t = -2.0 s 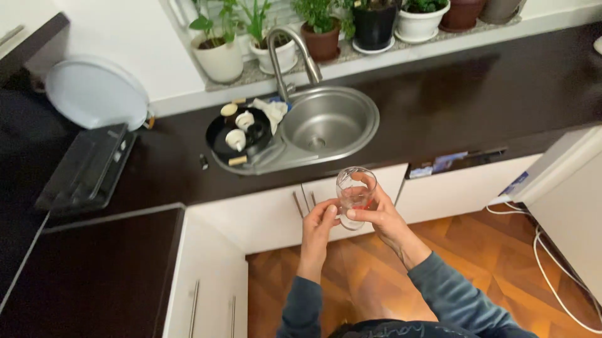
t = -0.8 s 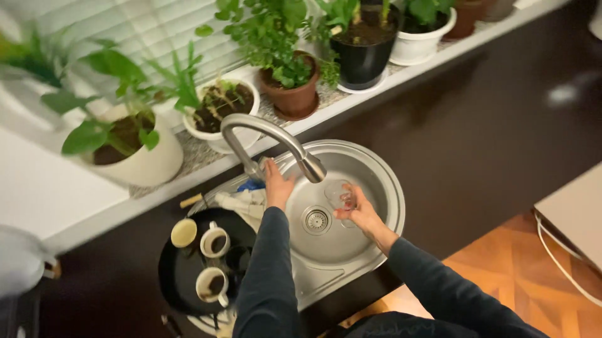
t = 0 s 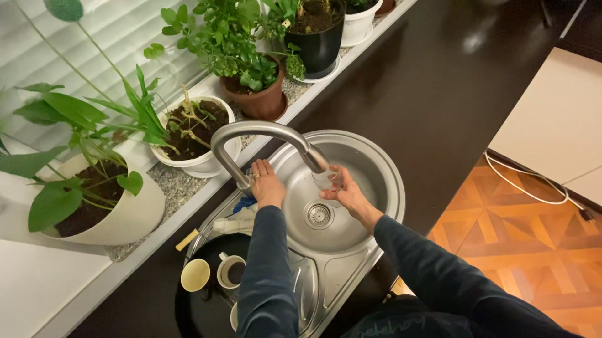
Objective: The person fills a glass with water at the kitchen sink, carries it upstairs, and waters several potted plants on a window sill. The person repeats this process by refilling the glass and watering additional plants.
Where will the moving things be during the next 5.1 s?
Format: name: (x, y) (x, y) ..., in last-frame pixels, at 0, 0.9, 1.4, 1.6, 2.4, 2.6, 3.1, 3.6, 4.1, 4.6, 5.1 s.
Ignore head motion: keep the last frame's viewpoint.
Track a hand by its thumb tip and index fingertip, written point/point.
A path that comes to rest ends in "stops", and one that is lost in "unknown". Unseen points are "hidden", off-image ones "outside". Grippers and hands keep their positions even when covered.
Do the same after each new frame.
clear drinking glass with red print: (327, 182) (329, 179) (330, 178) (331, 177) (335, 178) (340, 178) (394, 187) outside outside hidden hidden
left hand: (281, 185)/(264, 161) (271, 179)/(266, 158) (269, 171)/(269, 157) (268, 171)/(269, 157) (270, 168)/(268, 160) (272, 170)/(267, 161) (346, 189)/(348, 190) (601, 273)/outside outside unknown
right hand: (318, 196)/(331, 168) (322, 192)/(336, 166) (323, 191)/(335, 167) (323, 190)/(336, 164) (327, 193)/(339, 166) (332, 194)/(344, 167) (381, 207)/(399, 172) outside outside unknown

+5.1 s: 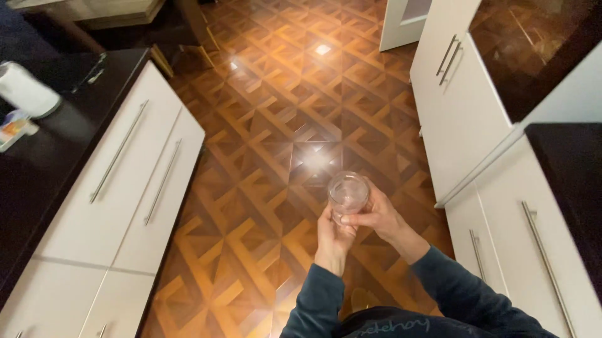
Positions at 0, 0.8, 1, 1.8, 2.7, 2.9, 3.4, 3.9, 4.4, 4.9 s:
clear drinking glass with red print: (347, 197) (359, 29) (359, 8) outside outside outside outside outside outside outside
left hand: (335, 196)/(342, 195) (347, 39)/(353, 39) (348, 16)/(352, 16) outside outside outside outside outside outside outside
right hand: (338, 225)/(346, 179) (349, 30)/(360, 8) (352, 8)/outside outside outside outside outside outside outside outside

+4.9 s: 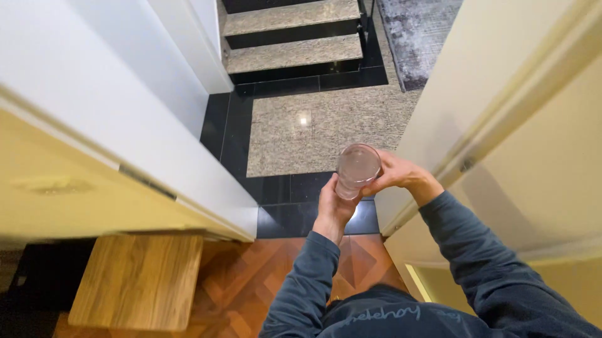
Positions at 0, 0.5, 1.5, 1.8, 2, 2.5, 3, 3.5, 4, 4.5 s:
clear drinking glass with red print: (357, 170) (326, 88) outside outside outside outside outside outside outside outside
left hand: (338, 168)/(348, 168) (315, 94)/(325, 96) (275, 4)/(282, 0) outside outside outside outside outside outside outside
right hand: (363, 193)/(347, 148) (328, 97)/(315, 68) outside outside outside outside outside outside outside outside

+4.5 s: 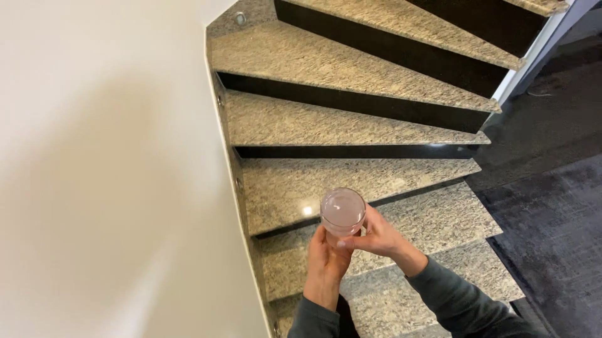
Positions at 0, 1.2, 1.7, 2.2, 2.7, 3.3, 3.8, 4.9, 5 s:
clear drinking glass with red print: (342, 214) (261, 54) outside outside outside outside outside outside outside
left hand: (329, 219)/(340, 211) (262, 72)/(273, 68) outside outside outside outside outside outside outside
right hand: (339, 242)/(336, 201) (240, 46)/(250, 23) outside outside outside outside outside outside outside

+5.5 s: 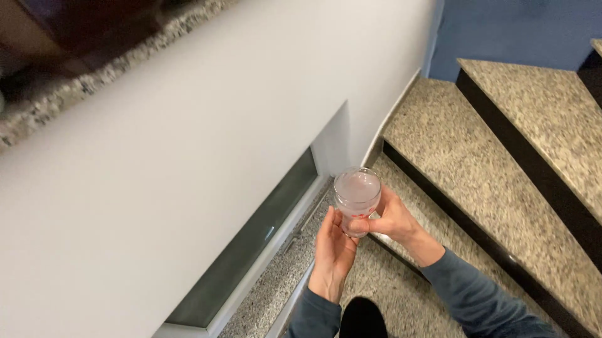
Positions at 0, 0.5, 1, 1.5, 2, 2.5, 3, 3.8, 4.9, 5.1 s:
clear drinking glass with red print: (357, 198) (347, 131) (300, 45) (264, 30) outside outside outside hidden outside hidden
left hand: (331, 205)/(348, 203) (340, 142)/(335, 132) (334, 59)/(292, 48) (294, 49)/(275, 44) (278, 16)/(249, 18) outside/(121, 22) outside outside unknown
right hand: (351, 229)/(354, 189) (346, 160)/(346, 123) (309, 76)/(292, 51) (284, 46)/(251, 26) outside outside (73, 150)/(20, 139) (0, 201)/outside (12, 179)/(8, 187) (13, 180)/(6, 183)

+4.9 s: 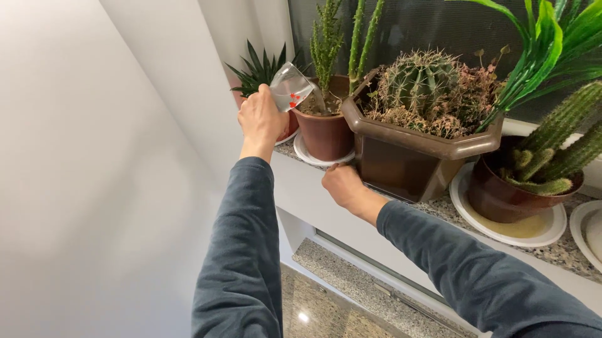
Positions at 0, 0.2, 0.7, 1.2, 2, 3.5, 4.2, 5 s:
clear drinking glass with red print: (288, 91) (283, 90) (290, 94) (275, 77) (230, 58) (238, 61) (276, 65) (242, 61)
left hand: (277, 113)/(266, 101) (271, 114)/(263, 102) (279, 117)/(269, 104) (290, 99)/(269, 90) (227, 85)/(219, 75) (235, 87)/(228, 77) (289, 88)/(268, 74) (249, 86)/(230, 70)

